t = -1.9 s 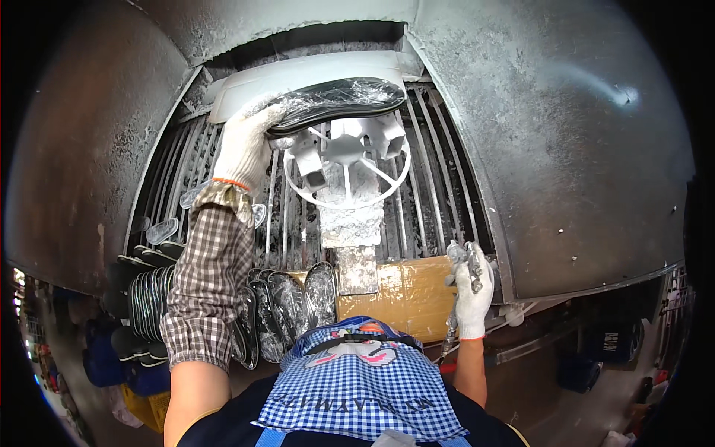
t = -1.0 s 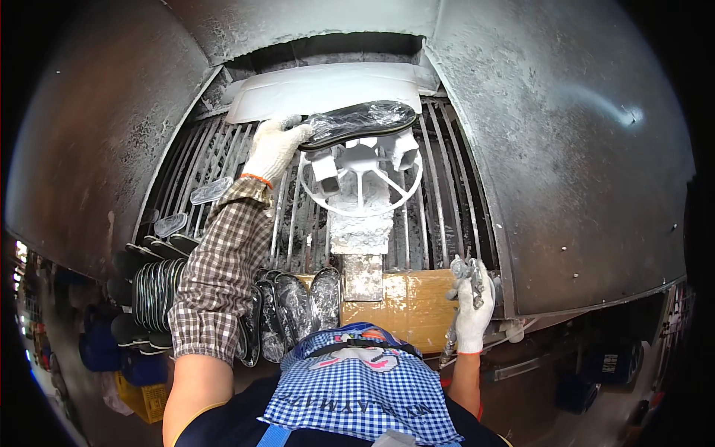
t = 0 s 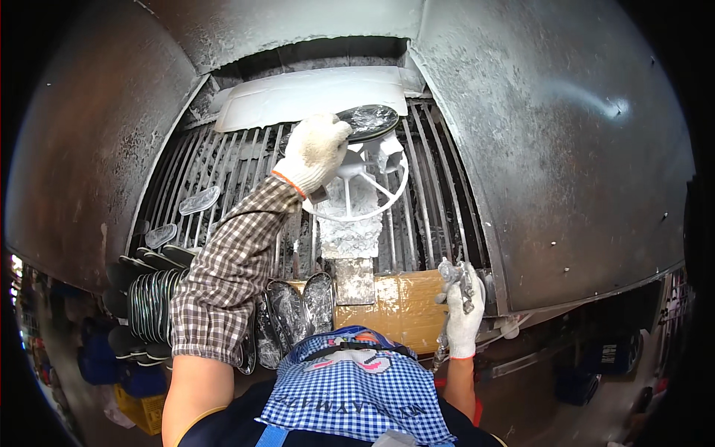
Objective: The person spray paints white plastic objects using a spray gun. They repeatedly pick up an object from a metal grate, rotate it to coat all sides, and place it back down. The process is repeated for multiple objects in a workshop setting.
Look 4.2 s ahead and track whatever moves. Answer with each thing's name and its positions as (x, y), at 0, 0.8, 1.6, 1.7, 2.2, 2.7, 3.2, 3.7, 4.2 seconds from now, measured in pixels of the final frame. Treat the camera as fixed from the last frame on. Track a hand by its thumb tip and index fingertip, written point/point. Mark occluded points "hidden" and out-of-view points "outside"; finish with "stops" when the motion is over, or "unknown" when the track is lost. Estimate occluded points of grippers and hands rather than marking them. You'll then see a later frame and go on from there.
paint-coated metal spray gun: (458, 284) (383, 215) (400, 193) (399, 196) (410, 192) (437, 191) (437, 188) (469, 186) (465, 207)
white spoked turntable wheel: (355, 177) (355, 177) (340, 173) (339, 173) (340, 172) (342, 173) (344, 171) (347, 170) (349, 174)
left hand: (341, 143)/(345, 134) (308, 231)/(297, 212) (340, 226)/(347, 209) (340, 227)/(348, 211) (337, 227)/(344, 210) (333, 228)/(342, 210) (324, 226)/(334, 209) (301, 219)/(311, 203) (314, 224)/(324, 213)
right hand: (453, 286)/(464, 264) (380, 231)/(379, 183) (391, 205)/(398, 173) (392, 203)/(406, 166) (407, 197)/(416, 163) (427, 195)/(446, 164) (433, 190)/(442, 162) (466, 185)/(476, 157) (468, 208)/(473, 177)

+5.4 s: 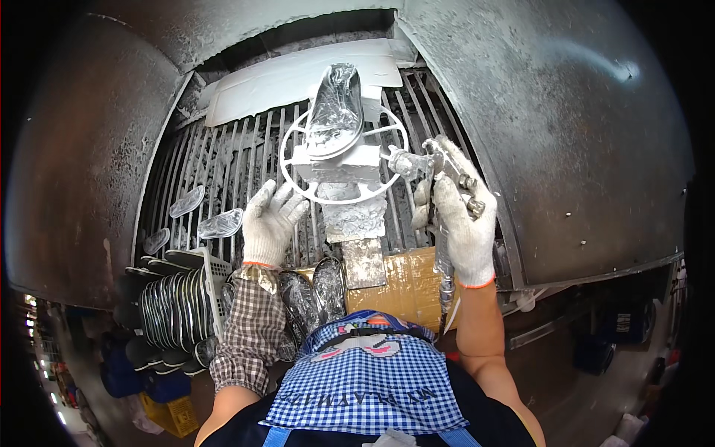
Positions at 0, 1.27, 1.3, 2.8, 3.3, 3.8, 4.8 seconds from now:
paint-coated metal spray gun: (436, 177) (454, 150) (456, 149) (467, 191) (469, 201) (441, 193) (447, 159)
left hand: (264, 191)/(278, 181) (234, 142)/(255, 142) (235, 143)/(256, 144) (282, 200)/(305, 194) (288, 203)/(310, 195) (293, 203)/(319, 194) (248, 184)/(270, 175)
right hand: (438, 179)/(437, 145) (452, 150)/(456, 122) (455, 150)/(459, 122) (472, 196)/(475, 160) (473, 206)/(477, 168) (440, 200)/(437, 160) (435, 166)/(450, 131)

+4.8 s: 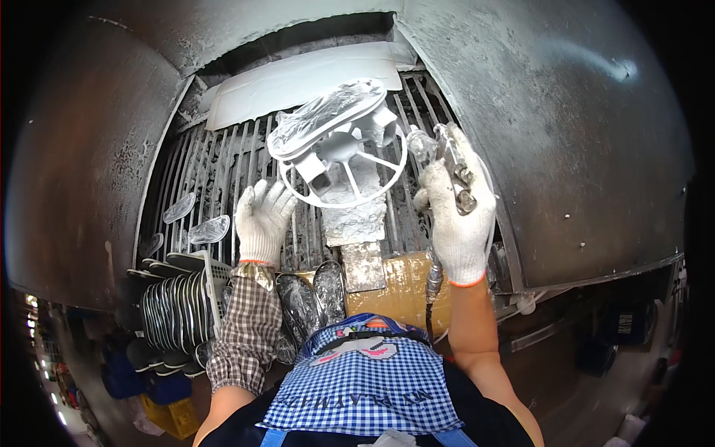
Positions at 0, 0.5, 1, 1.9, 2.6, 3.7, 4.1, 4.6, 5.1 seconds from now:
paint-coated metal spray gun: (442, 162) (393, 181) (432, 208) (438, 272) (428, 274) (422, 272) (438, 272) (447, 276) (446, 277)
film-masked shoe sole stack: (327, 118) (329, 114) (328, 115) (324, 115) (247, 210) stops
film-masked shoe sole stack: (328, 293) (328, 293) (328, 293) (328, 293) (328, 293) (330, 300) (329, 295) (352, 228) (313, 107)
left hand: (247, 188)/(269, 179) (244, 175)/(263, 169) (249, 181)/(251, 175) (320, 114)/(328, 111) (241, 209)/(243, 201) (331, 267)/(325, 250) (333, 276)/(331, 263) (323, 220)/(325, 182) (260, 111)/(260, 95)
right hand: (430, 169)/(445, 133) (386, 198)/(393, 152) (424, 222)/(433, 182) (424, 283)/(434, 258) (420, 282)/(421, 269) (413, 279)/(415, 268) (429, 279)/(431, 267) (437, 285)/(439, 269) (437, 283)/(440, 266)

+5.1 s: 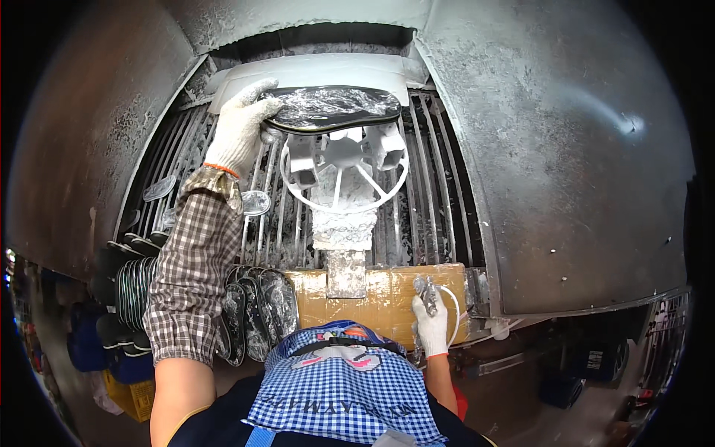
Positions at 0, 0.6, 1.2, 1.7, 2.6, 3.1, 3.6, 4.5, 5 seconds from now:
paint-coated metal spray gun: (427, 295) (425, 294) (427, 280) (404, 253) (361, 190) (395, 181) (409, 187) (454, 178) (453, 189)
left hand: (274, 102)/(277, 85) (289, 106)/(276, 93) (267, 134)/(250, 123) (335, 216)/(338, 204) (334, 220)/(344, 206) (334, 221)/(345, 211) (336, 222)/(346, 205) (318, 222)/(332, 203) (291, 212)/(306, 197)
right hand: (417, 299)/(421, 284) (417, 299)/(420, 283) (420, 287)/(434, 261) (398, 259)/(413, 225) (351, 211)/(364, 157) (385, 197)/(393, 161) (398, 197)/(418, 158) (447, 181)/(465, 151) (448, 192)/(460, 160)

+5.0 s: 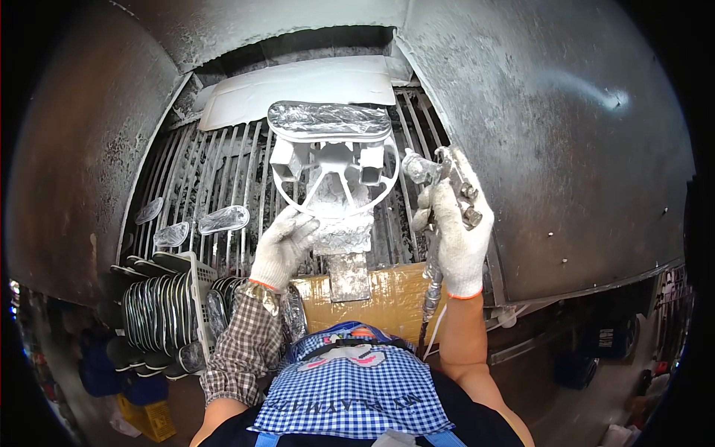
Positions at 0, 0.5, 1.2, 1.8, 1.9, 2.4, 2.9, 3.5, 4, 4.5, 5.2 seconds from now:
paint-coated metal spray gun: (442, 183) (458, 200) (437, 210) (412, 188) (411, 182) (407, 184) (433, 178) (421, 182) (447, 182) (474, 186) (468, 204)
left hand: (289, 221)/(303, 205) (310, 224)/(321, 209) (270, 212)/(284, 200) (246, 187)/(262, 180) (244, 183)/(259, 177) (237, 170)/(253, 166) (280, 201)/(285, 203) (291, 212)/(313, 204) (273, 210)/(298, 200) (256, 206)/(280, 197) (283, 212)/(307, 207)
right hand: (438, 187)/(447, 154) (456, 207)/(460, 174) (441, 216)/(444, 179) (406, 196)/(412, 160) (406, 188)/(412, 155) (401, 194)/(410, 158) (418, 186)/(435, 152) (413, 192)/(424, 157) (441, 187)/(453, 155) (467, 189)/(482, 159) (471, 211)/(478, 174)

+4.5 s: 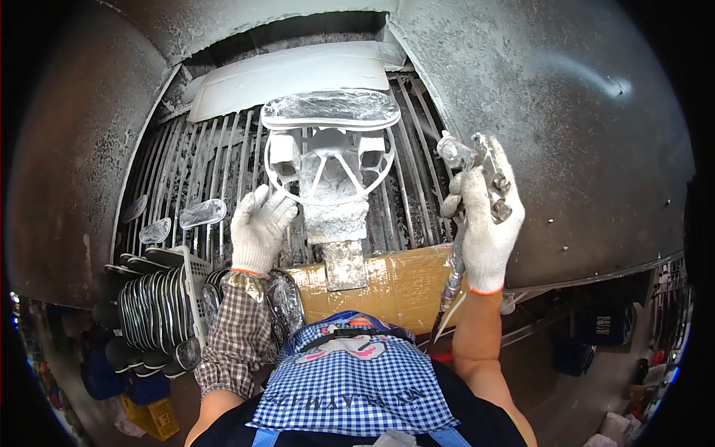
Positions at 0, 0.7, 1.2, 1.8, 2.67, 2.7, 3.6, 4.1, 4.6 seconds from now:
paint-coated metal spray gun: (474, 170) (468, 188) (462, 199) (421, 193) (404, 177) (404, 177) (440, 189) (425, 196) (454, 182)
film-masked shoe sole stack: (330, 111) (328, 112) (328, 117) (321, 117) (311, 114) (311, 113) (317, 109) stops
left hand: (247, 196)/(271, 186) (275, 200)/(299, 195) (245, 194)/(265, 187) (251, 203)/(268, 196) (260, 208)/(275, 203) (260, 209)/(277, 203) (269, 202)/(290, 192) (319, 199)/(320, 184) (329, 185)/(331, 175)
right hand: (466, 173)/(481, 142) (472, 196)/(477, 157) (469, 205)/(471, 168) (425, 200)/(428, 161) (405, 182)/(411, 146) (405, 181)/(412, 146) (445, 191)/(448, 160) (428, 205)/(430, 166) (451, 183)/(461, 154)

